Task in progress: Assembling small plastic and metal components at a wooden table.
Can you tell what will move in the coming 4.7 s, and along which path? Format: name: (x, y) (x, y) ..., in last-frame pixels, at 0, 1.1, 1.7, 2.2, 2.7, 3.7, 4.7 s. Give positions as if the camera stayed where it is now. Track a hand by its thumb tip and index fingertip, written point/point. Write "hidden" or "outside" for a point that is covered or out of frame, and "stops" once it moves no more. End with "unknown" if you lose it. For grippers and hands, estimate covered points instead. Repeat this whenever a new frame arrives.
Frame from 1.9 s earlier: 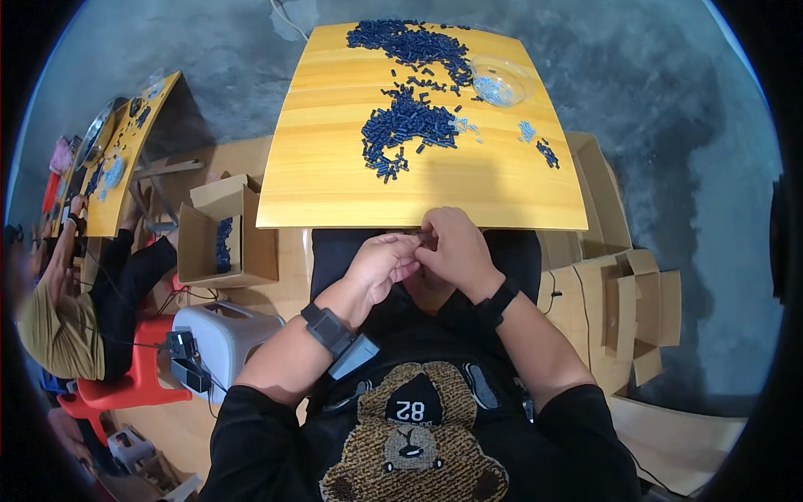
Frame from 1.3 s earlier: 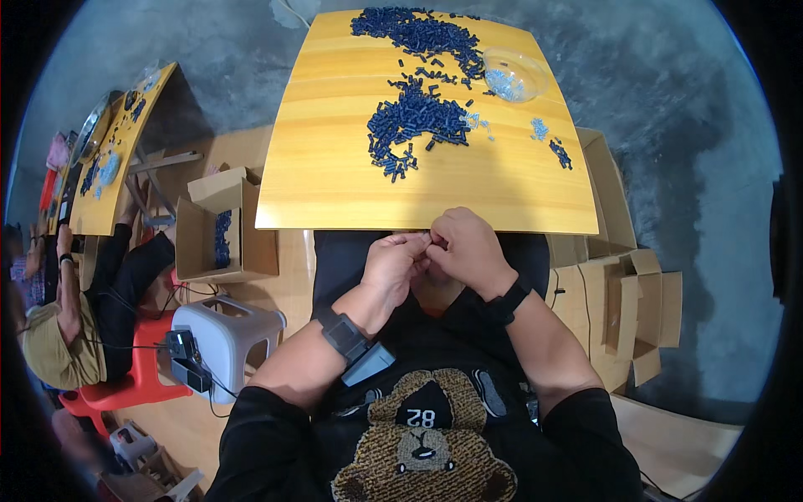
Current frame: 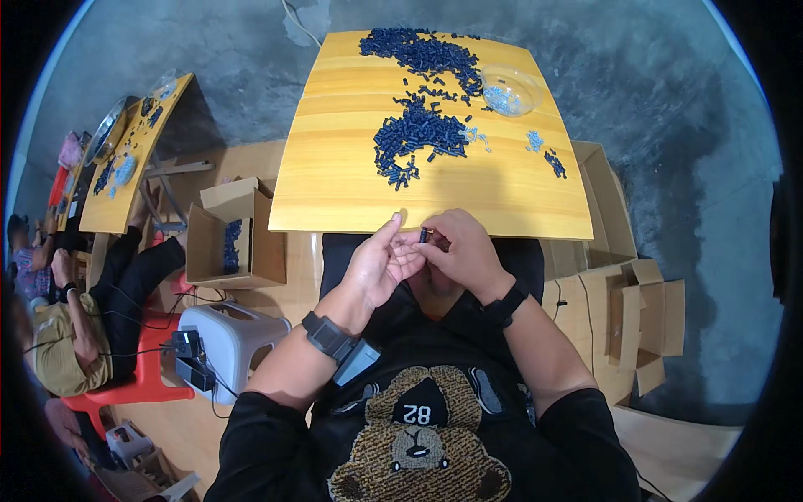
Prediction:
small dark blue plastic tube: (424, 235) (368, 239) hidden hidden hidden hidden hidden
left hand: (400, 218)/(419, 234) (362, 244)/(369, 248) (186, 237)/(200, 237) (331, 163)/(334, 152) (397, 169)/(365, 136) (419, 196)/(382, 141) (422, 195)/(414, 174)
right hand: (426, 247)/(431, 232) (436, 231)/(439, 214) (454, 219)/(455, 216) (448, 214)/(448, 213) (448, 213)/(448, 212) (437, 160)/(436, 163) (450, 189)/(450, 183)

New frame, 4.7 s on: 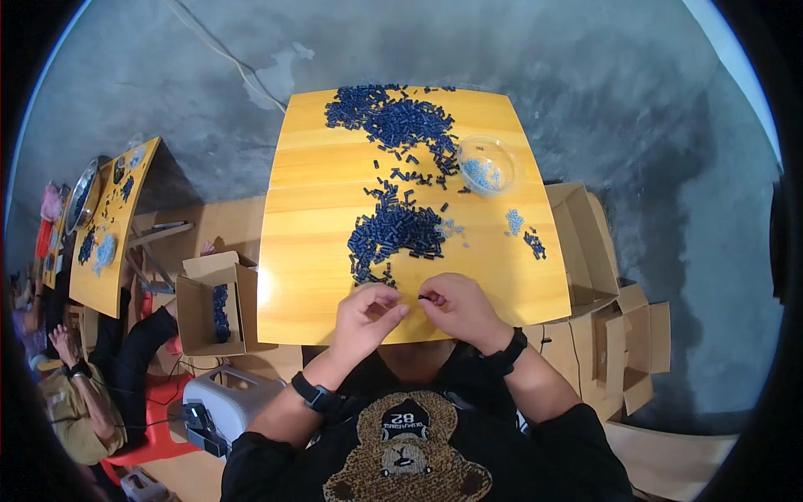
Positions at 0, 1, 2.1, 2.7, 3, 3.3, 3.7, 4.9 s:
small dark blue plastic tube: (423, 297) (411, 309) (406, 312) (417, 318) (402, 305) (402, 311) stops
left hand: (398, 312)/(389, 292) (401, 312)/(401, 306) (398, 311)/(407, 308) (405, 313)/(411, 311) (394, 307)/(398, 306) stops
right hand: (425, 302)/(425, 295) (422, 310)/(417, 304) (413, 323)/(413, 307) (418, 329)/(419, 314) (460, 287)/(460, 277) (477, 250)/(477, 246) (471, 245)/(472, 245) (468, 233)/(471, 235)

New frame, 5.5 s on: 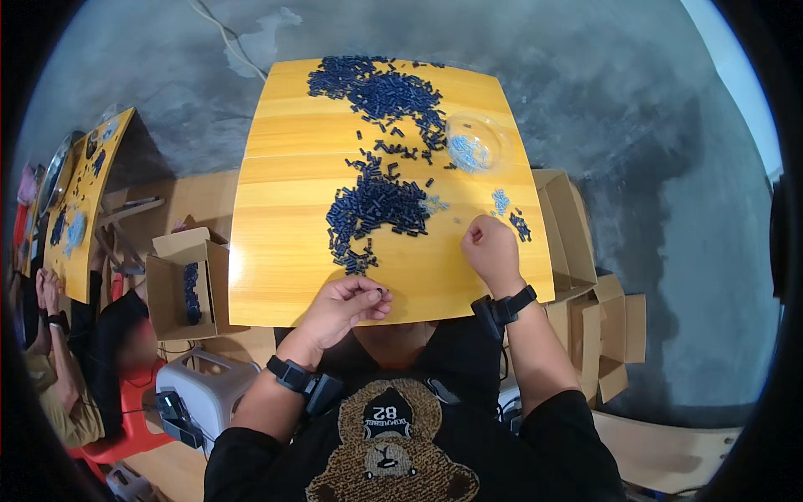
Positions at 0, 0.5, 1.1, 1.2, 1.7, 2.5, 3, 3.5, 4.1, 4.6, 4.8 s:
small dark blue plastic tube: (380, 291) (376, 285) (375, 286) (374, 286) (368, 278) (413, 327) (405, 332) (398, 332) (400, 334) (397, 334) (393, 334)
tiny pale blue insert: hidden hidden hidden hidden hidden (431, 312) (414, 326) hidden hidden hidden hidden
left hand: (373, 293)/(380, 291) (369, 288)/(376, 284) (368, 289)/(374, 284) (368, 289)/(374, 285) (362, 283)/(369, 281) (403, 334)/(409, 326) (401, 340)/(404, 327) (394, 340)/(398, 327) (398, 342)/(402, 329) (395, 342)/(397, 332) (392, 342)/(395, 332)
right hand: (471, 234)/(475, 235) (477, 230)/(478, 232) (472, 242)/(469, 242) (471, 245)/(470, 244) (450, 276)/(454, 274) (441, 316)/(432, 305) (425, 324)/(421, 313) (416, 331)/(412, 323) (405, 330)/(405, 324) stops

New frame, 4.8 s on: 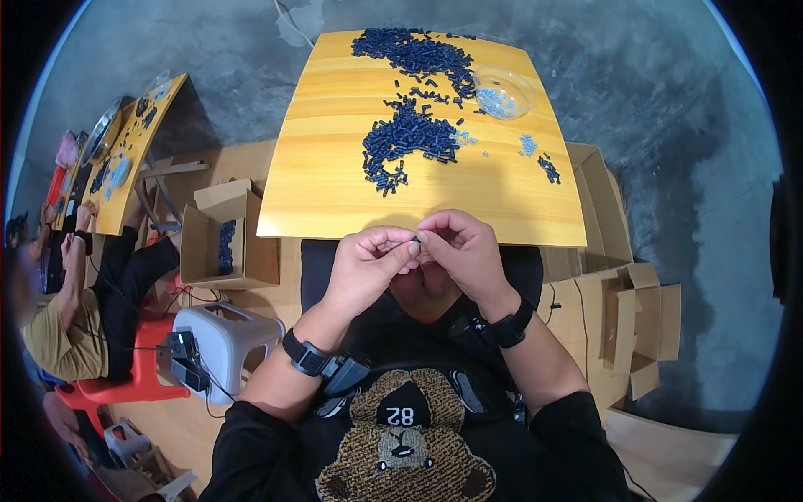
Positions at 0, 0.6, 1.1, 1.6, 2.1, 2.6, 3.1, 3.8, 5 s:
right hand: (422, 235)/(424, 231) (425, 235)/(425, 233) (433, 230)/(432, 227) (425, 234)/(425, 233) (438, 228)/(438, 227) (426, 235)/(426, 233) (423, 236)/(424, 238) (424, 238)/(422, 237) (417, 250)/(417, 231)

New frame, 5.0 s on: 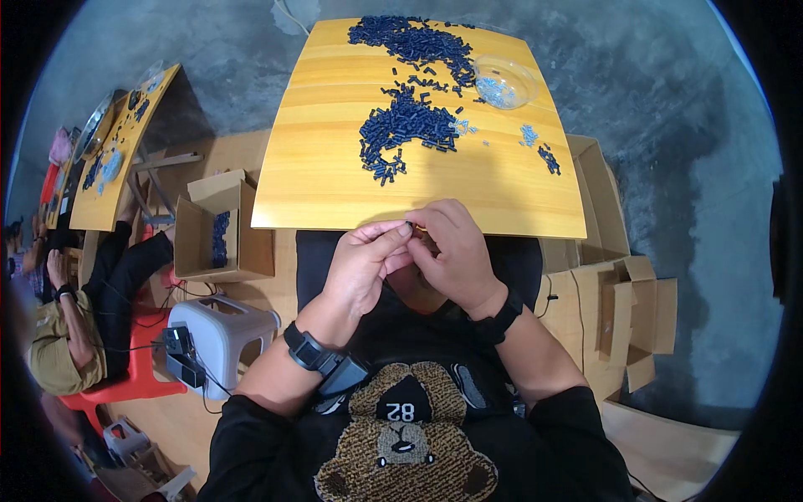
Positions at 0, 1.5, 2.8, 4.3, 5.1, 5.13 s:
small dark blue plastic tube: (413, 227) (379, 203) (375, 221) hidden hidden hidden
left hand: (402, 227)/(412, 225) (368, 205)/(377, 205) (363, 224)/(374, 224) (363, 212)/(368, 214) (377, 207)/(384, 207) (377, 208)/(383, 208)
right hand: (417, 240)/(418, 221) (416, 176)/(420, 167) (511, 215)/(512, 217) (470, 231)/(467, 228) (475, 219)/(475, 217) (475, 220)/(476, 217)

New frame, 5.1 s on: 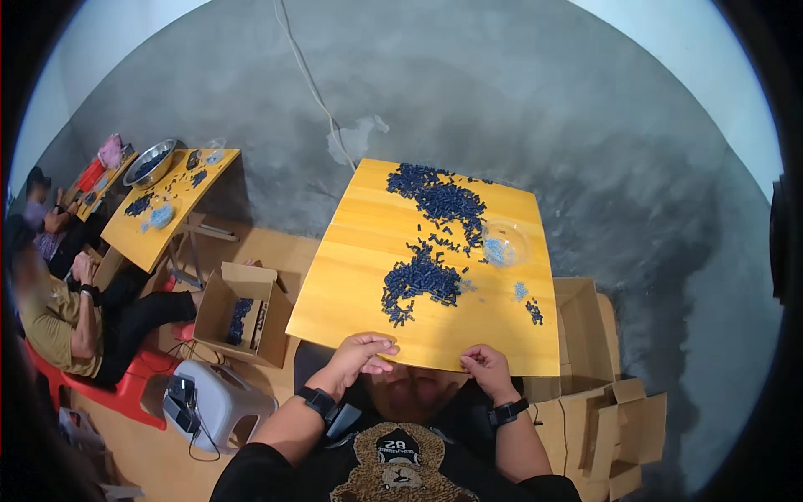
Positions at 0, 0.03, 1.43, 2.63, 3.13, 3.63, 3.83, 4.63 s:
small dark blue plastic tube: hidden hidden hidden hidden (414, 344) (420, 357) stops
small dark blue plastic cap: hidden hidden hidden hidden (449, 356) (426, 361) (427, 369) hidden
left hand: (387, 340)/(392, 340) (387, 341)/(392, 341) (387, 343)/(392, 344) (388, 344)/(391, 346) (409, 341)/(413, 344) (417, 352)/(420, 354) (420, 358)/(422, 360) (415, 362)/(418, 360)
right hand: (463, 358)/(464, 357) (464, 359)/(464, 357) (467, 360)/(467, 356) (469, 360)/(468, 357) (455, 357)/(453, 350) (428, 365)/(429, 349) (430, 371)/(430, 354) (426, 376)/(426, 367)

